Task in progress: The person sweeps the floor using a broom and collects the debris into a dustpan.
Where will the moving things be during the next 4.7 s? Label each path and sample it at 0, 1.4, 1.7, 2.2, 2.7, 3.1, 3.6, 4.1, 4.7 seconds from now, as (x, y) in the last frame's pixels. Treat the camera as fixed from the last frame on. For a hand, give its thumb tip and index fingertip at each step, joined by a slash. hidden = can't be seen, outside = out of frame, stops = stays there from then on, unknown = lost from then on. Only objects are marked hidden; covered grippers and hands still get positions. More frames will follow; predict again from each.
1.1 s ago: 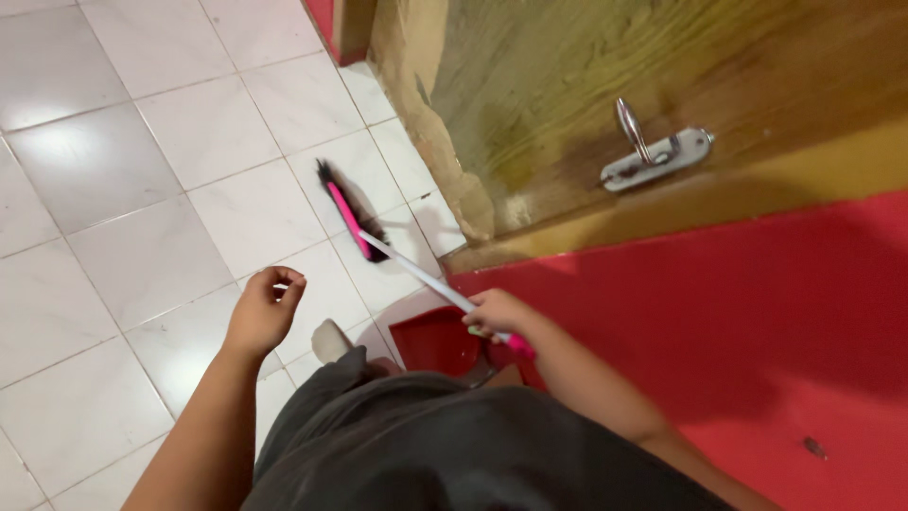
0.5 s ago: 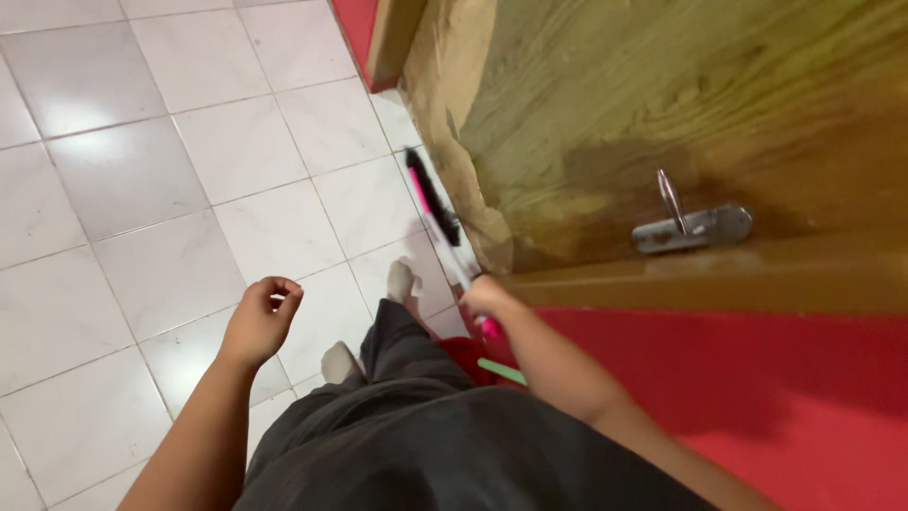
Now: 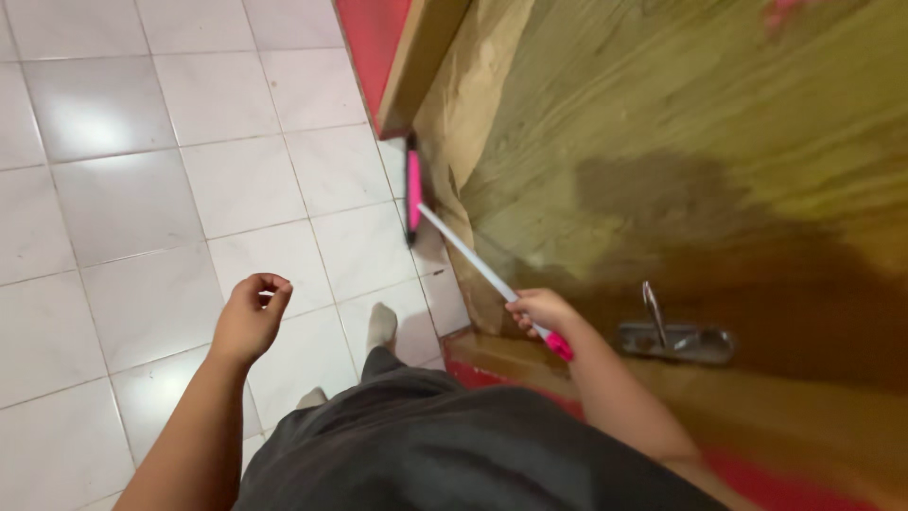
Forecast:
pink broom with white handle and black bristles: (457, 243) (453, 181) (417, 192) (402, 116) (341, 69) outside outside outside outside
left hand: (288, 287)/(283, 290) (333, 237)/(327, 242) (325, 223)/(319, 228) (272, 171)/(269, 179) (242, 88)/(238, 99) (230, 56)/(228, 70) (199, 30)/(193, 49) (214, 4)/(208, 23) outside
right hand: (507, 305)/(507, 304) (503, 227)/(504, 228) (456, 234)/(459, 236) (460, 173)/(457, 173) (398, 94)/(401, 97) (419, 52)/(423, 60) outside outside outside

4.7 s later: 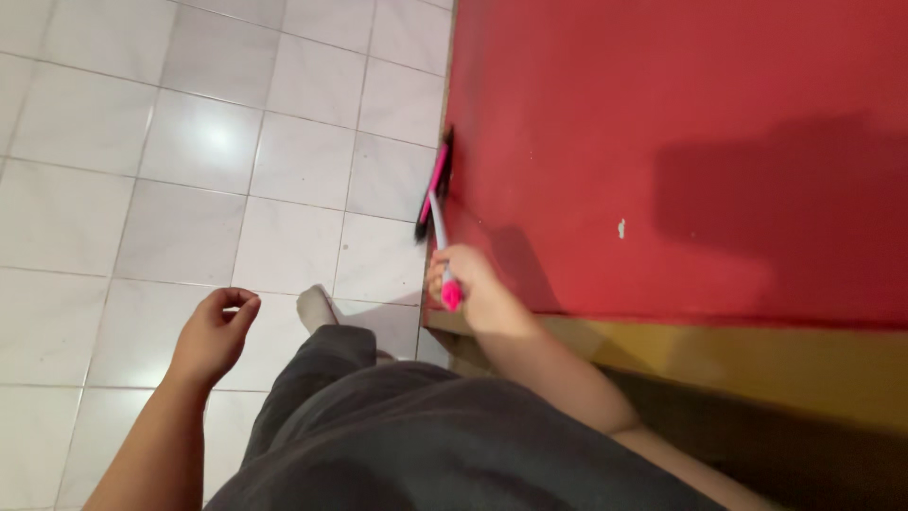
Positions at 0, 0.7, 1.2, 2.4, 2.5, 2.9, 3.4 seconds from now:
pink broom with white handle and black bristles: (438, 224) (441, 185) (400, 221) (421, 225) (404, 225) (422, 199) (410, 194)
left hand: (255, 306)/(249, 306) (208, 172)/(208, 177) (234, 247)/(229, 247) (265, 266)/(262, 265) (264, 266)/(260, 264) (249, 260)/(245, 258) (248, 255)/(244, 253)
right hand: (437, 257)/(437, 262) (481, 228)/(480, 233) (437, 269)/(437, 276) (430, 254)/(430, 256) (420, 250)/(420, 253) (472, 237)/(471, 234) (431, 225)/(434, 227)

